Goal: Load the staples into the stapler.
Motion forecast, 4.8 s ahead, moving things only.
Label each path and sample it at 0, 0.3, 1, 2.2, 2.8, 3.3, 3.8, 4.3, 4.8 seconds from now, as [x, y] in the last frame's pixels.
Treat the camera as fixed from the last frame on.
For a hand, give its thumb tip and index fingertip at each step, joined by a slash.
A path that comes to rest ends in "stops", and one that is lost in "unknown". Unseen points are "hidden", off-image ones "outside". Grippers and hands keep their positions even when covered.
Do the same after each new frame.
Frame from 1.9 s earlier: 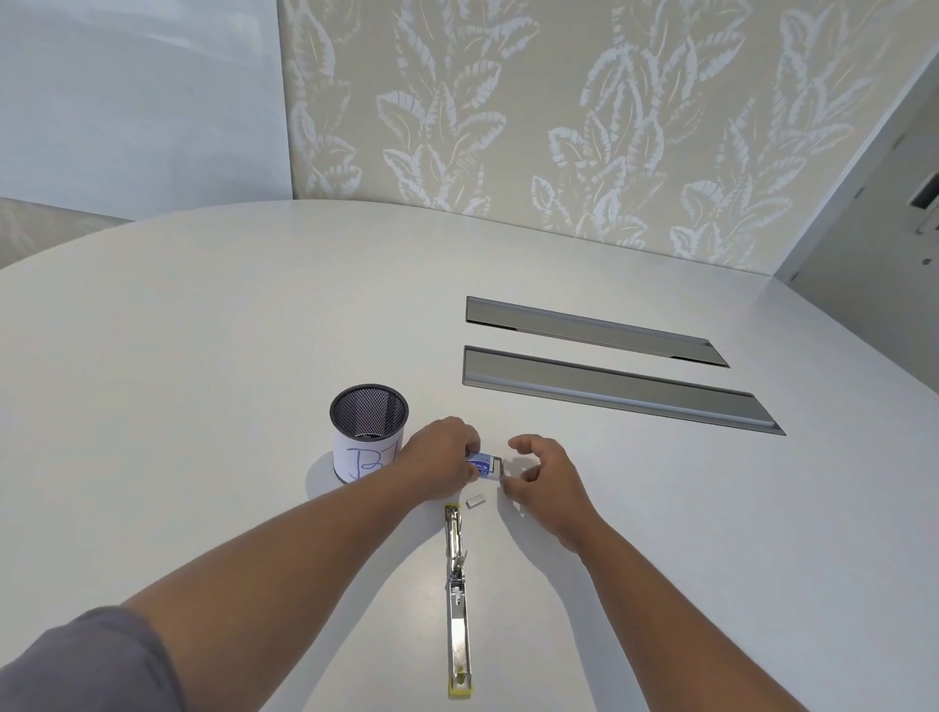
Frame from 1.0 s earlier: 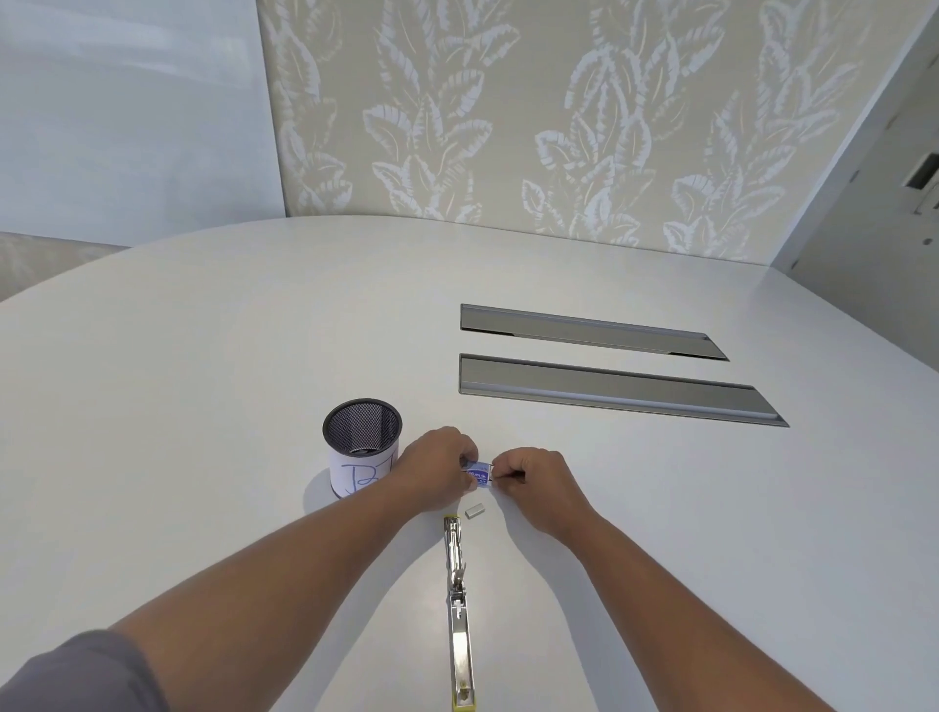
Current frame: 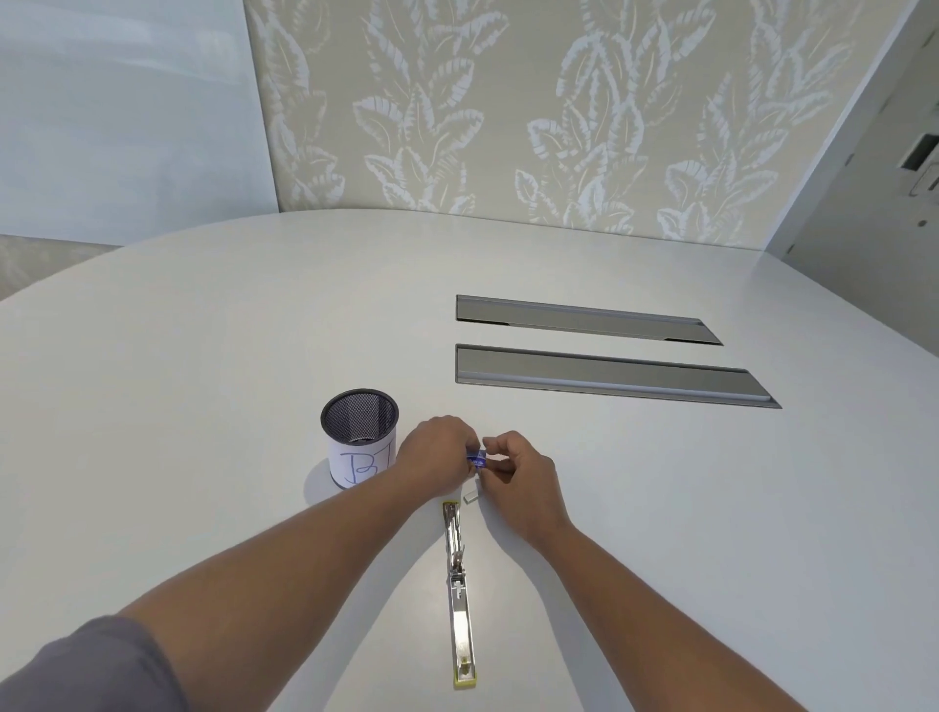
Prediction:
left hand: [475, 460]/[476, 453] [476, 461]/[476, 450] [474, 462]/[475, 450] [484, 497]/[477, 484] [483, 500]/[490, 492] [476, 504]/[490, 500] [442, 502]/[450, 500] [445, 522]/[443, 511] [455, 532]/[456, 517]
right hand: [489, 476]/[484, 457] [489, 473]/[489, 460] [489, 473]/[489, 467] [510, 503]/[504, 494] [510, 542]/[506, 533] [506, 542]/[505, 537] [459, 562]/[466, 545] [452, 575]/[459, 554] [454, 576]/[464, 557]

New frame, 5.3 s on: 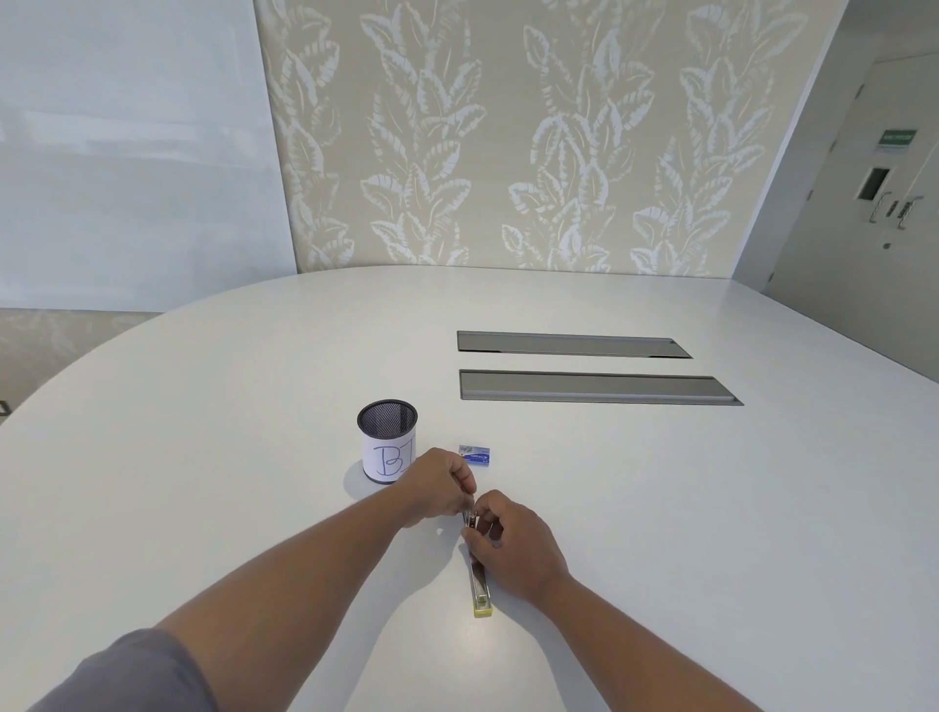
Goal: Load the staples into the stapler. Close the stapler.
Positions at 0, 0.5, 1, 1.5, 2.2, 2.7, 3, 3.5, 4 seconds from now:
metal stapler with yellow ends: [475, 558] [476, 557] [477, 556] [477, 556] [472, 561] [472, 561] [473, 561] [472, 543] [471, 525]
right hand: [469, 533]/[477, 521] [469, 536]/[477, 522] [468, 534]/[477, 522] [469, 533]/[473, 516] [471, 519]/[463, 508] [470, 519]/[474, 492] [463, 524]/[471, 495] [464, 552]/[466, 505] [476, 548]/[482, 522]

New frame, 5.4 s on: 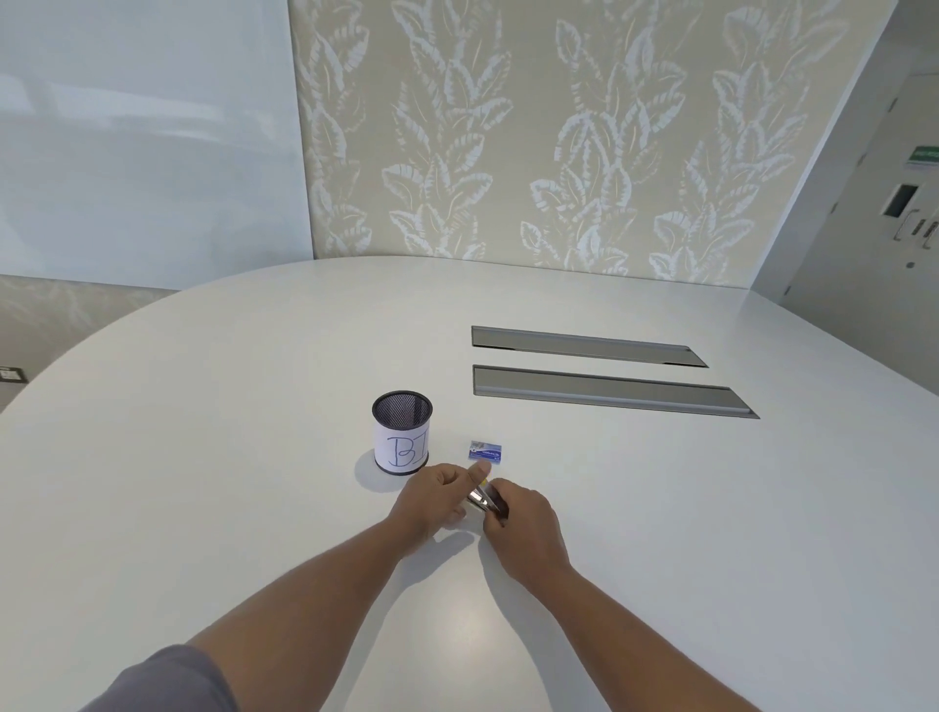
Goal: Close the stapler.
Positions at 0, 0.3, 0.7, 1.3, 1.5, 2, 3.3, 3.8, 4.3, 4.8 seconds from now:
left hand: [487, 460]/[476, 497] [487, 481]/[477, 501] [479, 498]/[477, 484] [475, 466]/[464, 495] [475, 465]/[458, 492] [475, 466]/[460, 503] [470, 465]/[452, 497] [469, 464]/[450, 497] [468, 468]/[475, 498] [460, 518]/[470, 481]
right hand: [498, 514]/[494, 515] [484, 516]/[481, 492] [468, 515]/[477, 514] [463, 509]/[478, 507] [461, 513]/[488, 525] [463, 512]/[488, 524] [464, 514]/[490, 529] [465, 513]/[491, 528] [464, 513]/[486, 508] [480, 510]/[482, 491]

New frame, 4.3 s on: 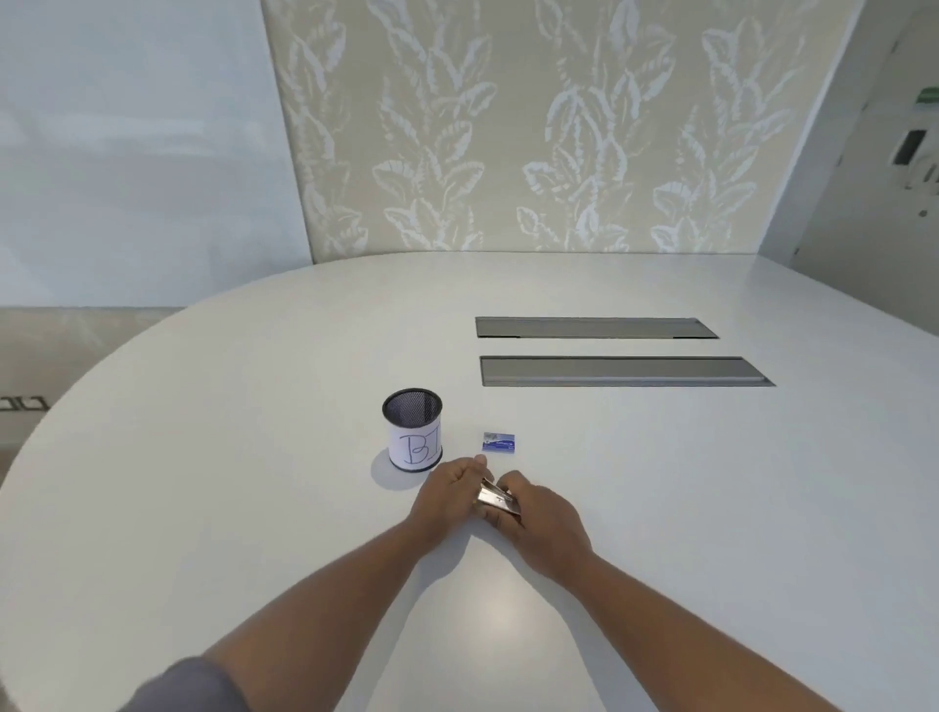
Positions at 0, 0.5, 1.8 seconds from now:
left hand: [482, 460]/[492, 489] [478, 510]/[485, 472] [472, 521]/[475, 484]
right hand: [482, 505]/[503, 498] [497, 501]/[498, 482] [510, 507]/[507, 503]

